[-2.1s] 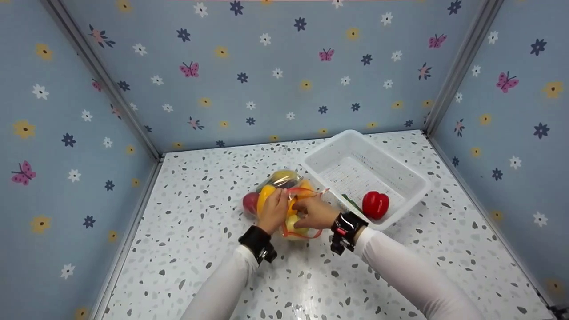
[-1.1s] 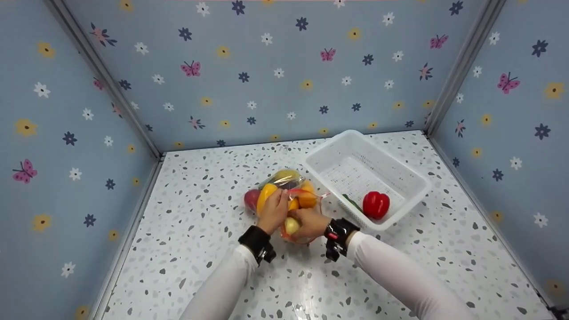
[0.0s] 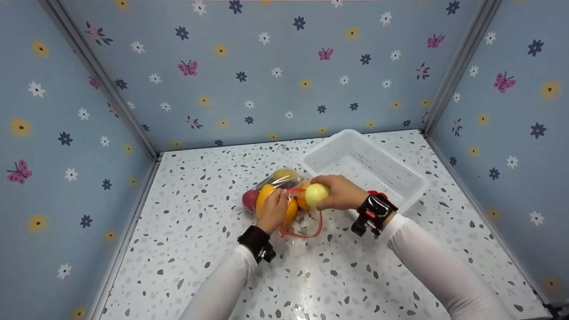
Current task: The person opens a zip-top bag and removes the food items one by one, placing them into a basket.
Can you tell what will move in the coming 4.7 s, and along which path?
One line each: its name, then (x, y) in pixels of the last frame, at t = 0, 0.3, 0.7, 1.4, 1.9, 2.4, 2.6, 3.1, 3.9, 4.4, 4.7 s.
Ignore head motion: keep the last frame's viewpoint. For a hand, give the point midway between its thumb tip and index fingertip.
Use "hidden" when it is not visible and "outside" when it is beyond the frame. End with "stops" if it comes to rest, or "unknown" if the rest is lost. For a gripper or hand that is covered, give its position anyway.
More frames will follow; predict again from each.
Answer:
pale yellow-green pear: (317, 195) (333, 174) (345, 167) (351, 184) (351, 189) (352, 190) (359, 190) stops
right hand: (307, 193) (322, 172) (336, 164) (345, 183) (346, 190) (344, 180) (337, 174) (310, 183) (287, 204) (289, 198) (291, 199)

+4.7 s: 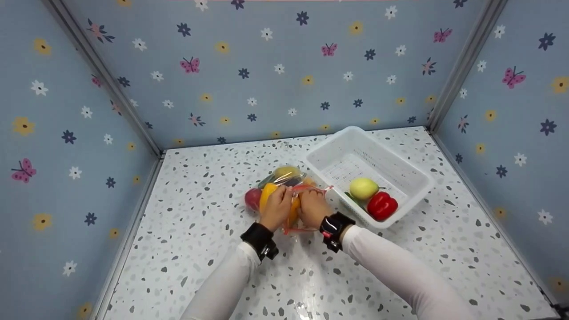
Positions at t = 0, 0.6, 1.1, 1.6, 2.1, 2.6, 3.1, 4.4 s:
small round orange pumpkin: (303, 200) (301, 202) (299, 200) (299, 203) (299, 202) (299, 207) (313, 179) (342, 181)
right hand: (294, 197) (295, 199) (292, 195) (292, 206) (294, 202) (293, 202) (308, 181) (339, 182)

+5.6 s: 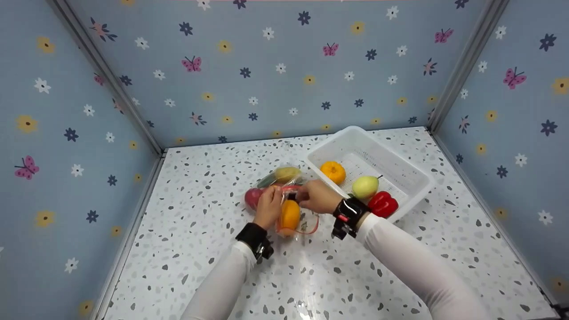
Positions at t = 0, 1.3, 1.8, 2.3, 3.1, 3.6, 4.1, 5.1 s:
yellow-orange mango: (289, 218) (286, 214) (291, 218) (291, 221) (304, 204) (325, 179) (356, 167) (350, 188)
right hand: (292, 199) (275, 204) (280, 210) (284, 221) (298, 201) (318, 176) (348, 164) (344, 183)

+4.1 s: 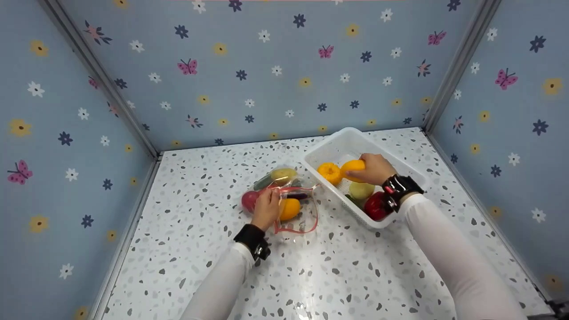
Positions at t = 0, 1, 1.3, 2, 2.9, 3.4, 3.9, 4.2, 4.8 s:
yellow-orange mango: (353, 168) (347, 189) (347, 190) hidden (355, 195) stops
yellow-orange mango: (289, 209) (289, 209) (289, 209) (289, 209) (289, 209) (284, 216) (282, 217) (281, 219) (286, 217)
right hand: (345, 165) (341, 184) (342, 186) (308, 184) (289, 207) (270, 210) (269, 212) (271, 214) (276, 212)

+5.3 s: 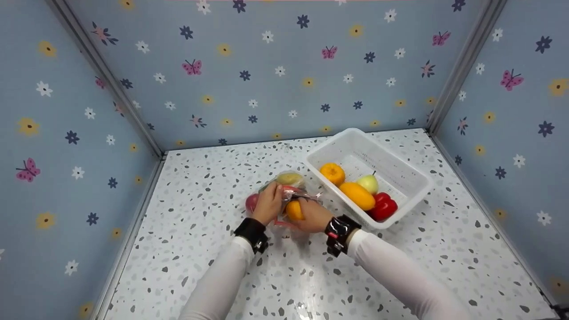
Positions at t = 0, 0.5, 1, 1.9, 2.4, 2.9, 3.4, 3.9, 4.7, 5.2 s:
yellow-orange mango: (295, 211) (304, 205) (321, 186) (382, 172) (387, 183) (389, 187) stops
right hand: (280, 205) (298, 199) (316, 181) (377, 167) (383, 182) (384, 186) (359, 175) (306, 189) (291, 200) (292, 196)

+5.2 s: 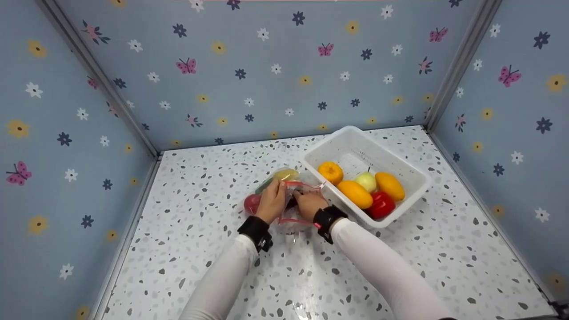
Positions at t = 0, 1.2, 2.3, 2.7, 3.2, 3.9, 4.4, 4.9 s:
dark purple eggplant: (292, 204) (288, 210) (310, 200) (320, 183) (348, 157) (370, 169) (362, 168) (345, 162)
right hand: (290, 196) (284, 211) (316, 196) (329, 181) (353, 159) (374, 166) (368, 171) (335, 171)

